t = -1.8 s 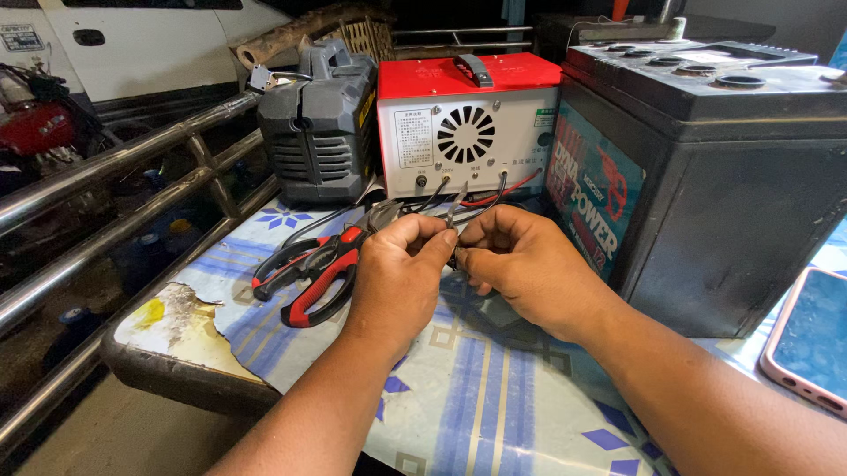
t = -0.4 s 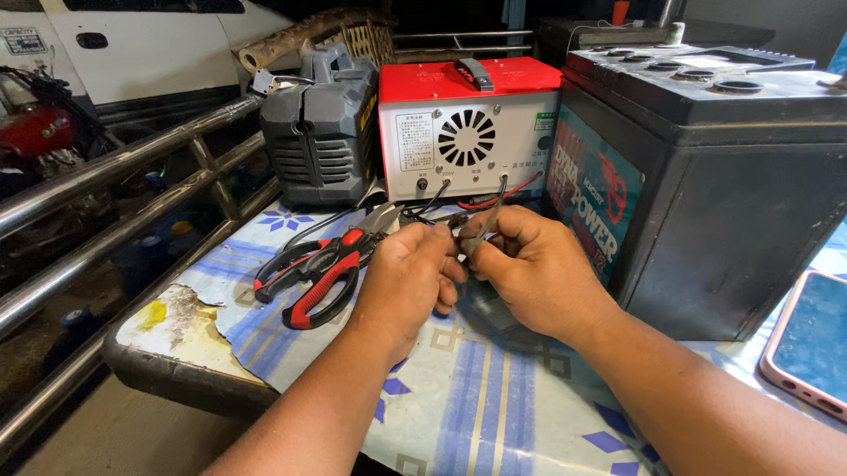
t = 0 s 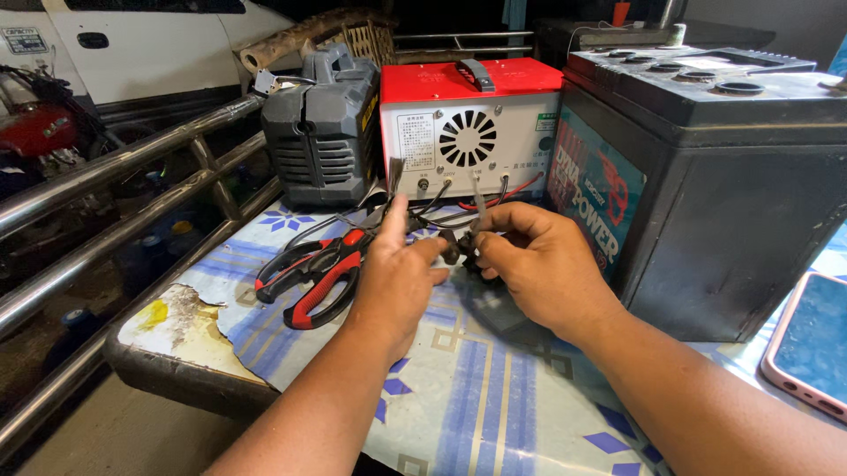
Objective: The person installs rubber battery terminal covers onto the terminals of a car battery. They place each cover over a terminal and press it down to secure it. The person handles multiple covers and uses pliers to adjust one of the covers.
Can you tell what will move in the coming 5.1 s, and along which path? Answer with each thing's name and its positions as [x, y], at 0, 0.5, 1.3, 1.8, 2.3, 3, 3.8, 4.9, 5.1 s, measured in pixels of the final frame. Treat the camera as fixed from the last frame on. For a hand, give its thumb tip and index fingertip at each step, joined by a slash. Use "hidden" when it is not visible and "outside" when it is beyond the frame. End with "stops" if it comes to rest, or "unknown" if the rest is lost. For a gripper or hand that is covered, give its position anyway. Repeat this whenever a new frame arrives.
black battery cap: [466, 247] [463, 258] [470, 254] [467, 239] [469, 234] [472, 234] [480, 234] [460, 259] [458, 258]
bent gray metal strip: [480, 212] [463, 234] [465, 241] [466, 250] [465, 248] [470, 249] [472, 249] [450, 229] [456, 230]
left hand: [439, 240]/[417, 193] [450, 222]/[466, 244] [471, 250]/[470, 275] [471, 253]/[467, 274] [473, 262]/[468, 259] [472, 265]/[470, 266] [478, 262]/[467, 269] [452, 250]/[454, 250] [451, 248]/[453, 246]
right hand: [480, 243]/[471, 235] [471, 257]/[467, 240] [478, 247]/[472, 235] [479, 234]/[472, 227] [484, 231]/[476, 222] [486, 229]/[481, 223] [495, 222]/[492, 213] [470, 260]/[467, 250] [471, 267]/[465, 252]

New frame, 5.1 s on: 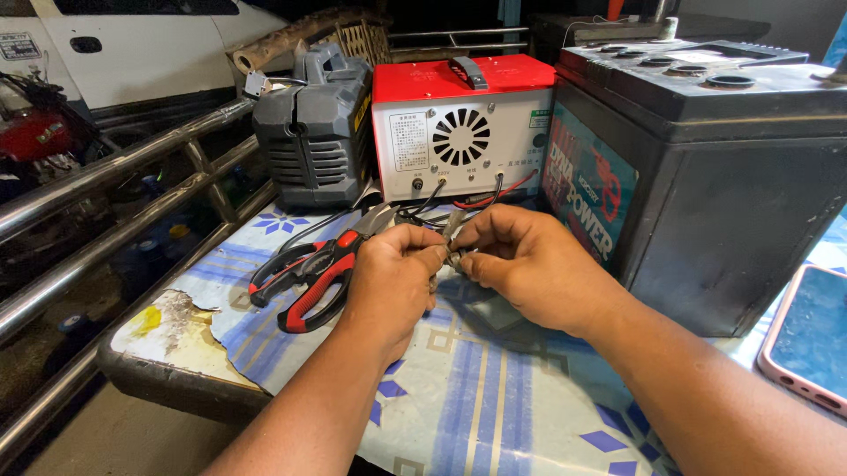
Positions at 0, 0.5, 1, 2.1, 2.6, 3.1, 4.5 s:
black battery cap: [454, 258] [457, 254] [463, 248] [459, 247] [459, 264] [462, 259] [511, 121]
bent gray metal strip: [451, 230] [454, 226] [454, 240] [455, 221] [458, 227] [467, 227] [422, 269]
left hand: [446, 248]/[449, 247] [448, 248]/[448, 247] [453, 247]/[449, 245] [455, 255]/[456, 265] [448, 249]/[451, 255] [454, 248]/[458, 253] [412, 238]/[413, 244]
right hand: [467, 267]/[461, 252] [464, 258]/[447, 244] [473, 249]/[461, 235] [476, 237]/[455, 231] [470, 270]/[456, 254] [464, 269]/[455, 252] [545, 104]/[514, 99]

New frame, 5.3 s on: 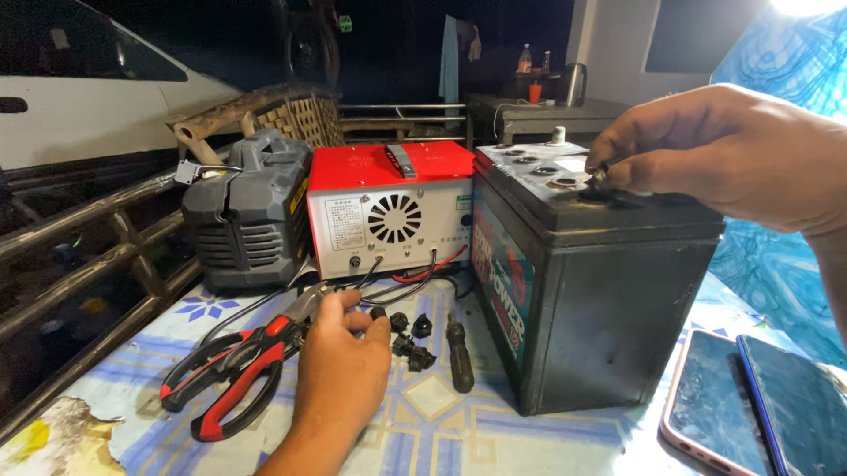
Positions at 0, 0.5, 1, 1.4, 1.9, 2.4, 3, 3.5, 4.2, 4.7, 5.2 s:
black battery cap: [600, 178] [595, 188] [582, 190] [590, 197] [594, 195] [596, 192] [587, 197] [592, 190] [591, 190] [587, 190] [582, 188]
left hand: [386, 319]/[354, 296] [465, 261]/[432, 228] [553, 194]/[548, 167] [581, 206]/[575, 182] [579, 207]/[569, 191] [571, 189]/[574, 195] [564, 190]/[574, 196] [567, 186]/[576, 194] [559, 195]/[578, 194] stops
right hand: [620, 178]/[603, 176] [610, 187]/[590, 181] [590, 180]/[574, 178] [588, 183]/[578, 187] [590, 182]/[574, 190] [601, 173]/[584, 168] [577, 184]/[588, 177] [617, 188]/[599, 172] [603, 193]/[594, 182] [595, 188]/[570, 172] [602, 193]/[600, 175]

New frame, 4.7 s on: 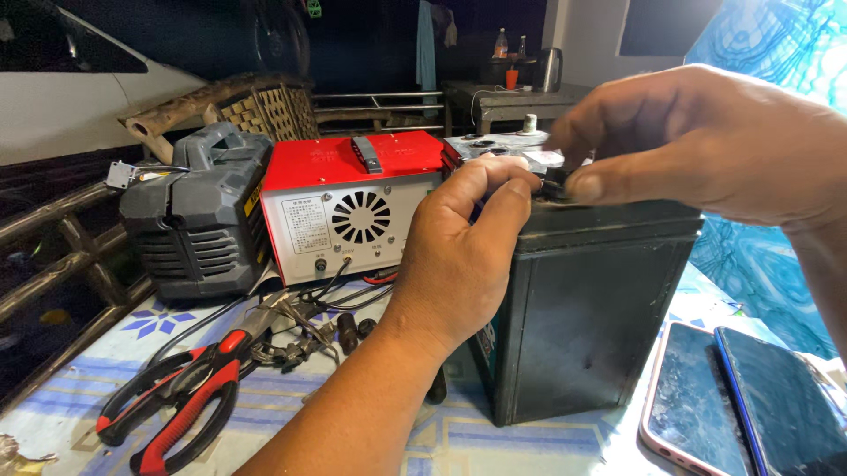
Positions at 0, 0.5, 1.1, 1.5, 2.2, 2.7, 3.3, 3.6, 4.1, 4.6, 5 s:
left hand: [524, 184]/[546, 182] [523, 186]/[544, 186] [522, 186]/[543, 188] [521, 187]/[542, 186] [524, 191]/[537, 189] [553, 206]/[541, 191] [570, 208]/[531, 187] [565, 215]/[531, 192] [563, 216]/[529, 188] [555, 221]/[534, 194] [551, 223]/[534, 192]
right hand: [564, 183]/[538, 165] [574, 186]/[572, 167] [583, 185]/[580, 174] [579, 181]/[566, 168] [588, 178]/[574, 170] [588, 175]/[564, 162] [581, 171]/[557, 166] [576, 173]/[559, 168] [560, 177]/[580, 174] [585, 175]/[552, 170] [585, 177]/[548, 172]

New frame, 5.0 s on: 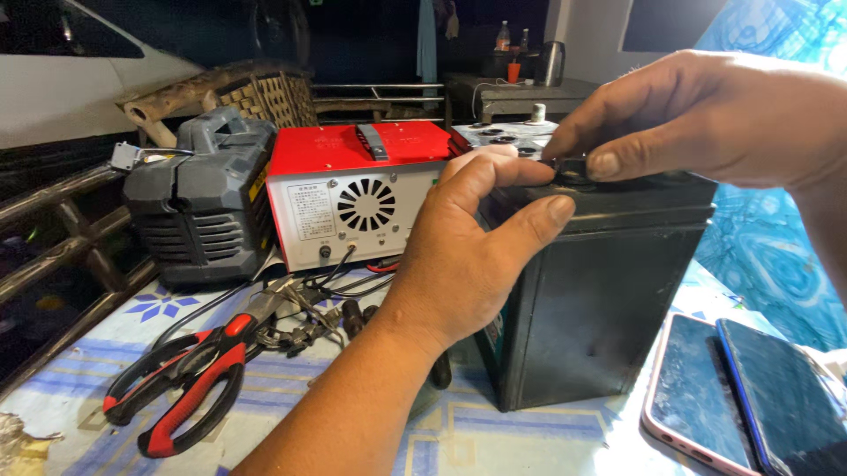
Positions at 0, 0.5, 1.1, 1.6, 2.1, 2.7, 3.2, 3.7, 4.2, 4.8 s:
left hand: [566, 210]/[549, 179] [561, 213]/[543, 179] [555, 220]/[537, 184] [552, 218]/[535, 177] [546, 211]/[535, 176] [565, 214]/[560, 175] [554, 217]/[540, 174] [559, 217]/[544, 177] [557, 225]/[542, 178] [454, 106]/[482, 126]
right hand: [599, 167]/[561, 162] [577, 178]/[589, 179] [574, 180]/[571, 166] [569, 175]/[572, 167] [547, 158]/[572, 168] [528, 136]/[535, 134] [559, 158]/[554, 153] [565, 156]/[579, 159] [570, 162]/[573, 161] [585, 146]/[632, 125]

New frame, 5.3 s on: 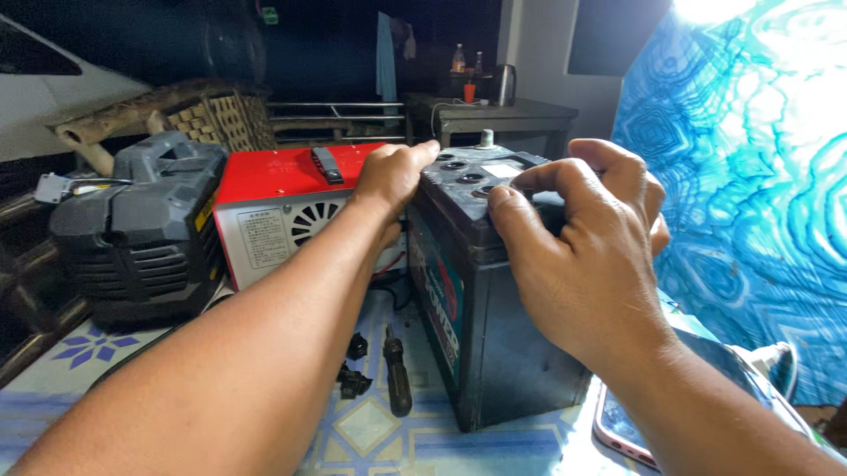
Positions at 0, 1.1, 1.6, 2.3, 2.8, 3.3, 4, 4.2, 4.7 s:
Dyna Power car battery: [510, 283] [468, 293] [461, 290] [461, 299] [461, 312] stops
black-handled screwdriver: [396, 373] [378, 396] [373, 402] [373, 402] [373, 402] [373, 402] hidden hidden hidden
left hand: [433, 144]/[437, 161] [333, 173]/[335, 176] [343, 219]/[361, 231] [339, 236]/[359, 246] [305, 333]/[304, 333] [319, 353]/[315, 347] [326, 407]/[325, 367] [319, 414]/[318, 374] [309, 405]/[308, 387]
right hand: [500, 201]/[516, 194] [581, 184]/[565, 196] [600, 175]/[577, 172] [580, 173]/[567, 180] [333, 400]/[343, 380] [373, 373]/[373, 356] [357, 430]/[371, 383] [353, 451]/[363, 404] [347, 451]/[351, 396]

